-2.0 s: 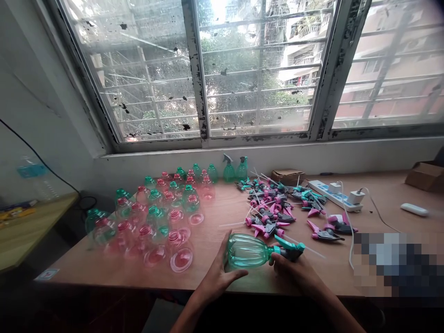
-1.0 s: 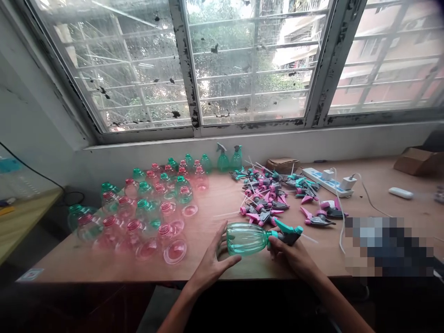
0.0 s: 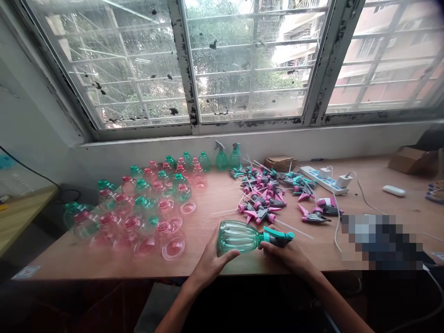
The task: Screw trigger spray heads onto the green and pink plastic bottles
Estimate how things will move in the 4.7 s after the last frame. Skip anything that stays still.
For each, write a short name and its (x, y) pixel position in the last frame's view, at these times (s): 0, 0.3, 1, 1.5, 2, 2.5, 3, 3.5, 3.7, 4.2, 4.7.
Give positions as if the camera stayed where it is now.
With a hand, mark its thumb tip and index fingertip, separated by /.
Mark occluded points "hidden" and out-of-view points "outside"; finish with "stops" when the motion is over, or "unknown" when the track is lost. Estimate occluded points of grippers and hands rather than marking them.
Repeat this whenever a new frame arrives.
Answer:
right hand: (262, 243)/(262, 245) (265, 237)/(263, 242) (264, 240)/(262, 244) (265, 237)/(261, 247) (264, 237)/(265, 249) (263, 240)/(262, 248) (263, 240)/(262, 246) (263, 238)/(262, 242) (263, 236)/(266, 239) stops

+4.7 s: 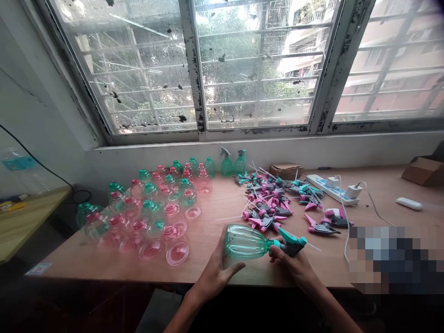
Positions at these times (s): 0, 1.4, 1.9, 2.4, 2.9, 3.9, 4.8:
left hand: (242, 261)/(226, 224) (241, 255)/(234, 226) (243, 259)/(232, 225) (242, 256)/(233, 226) (237, 253)/(234, 228) (235, 251)/(234, 240) (236, 254)/(233, 238)
right hand: (272, 246)/(271, 245) (272, 244)/(273, 244) (273, 244)/(274, 245) (274, 242)/(275, 246) (275, 241)/(276, 245) (274, 241)/(275, 255) (275, 239)/(274, 258)

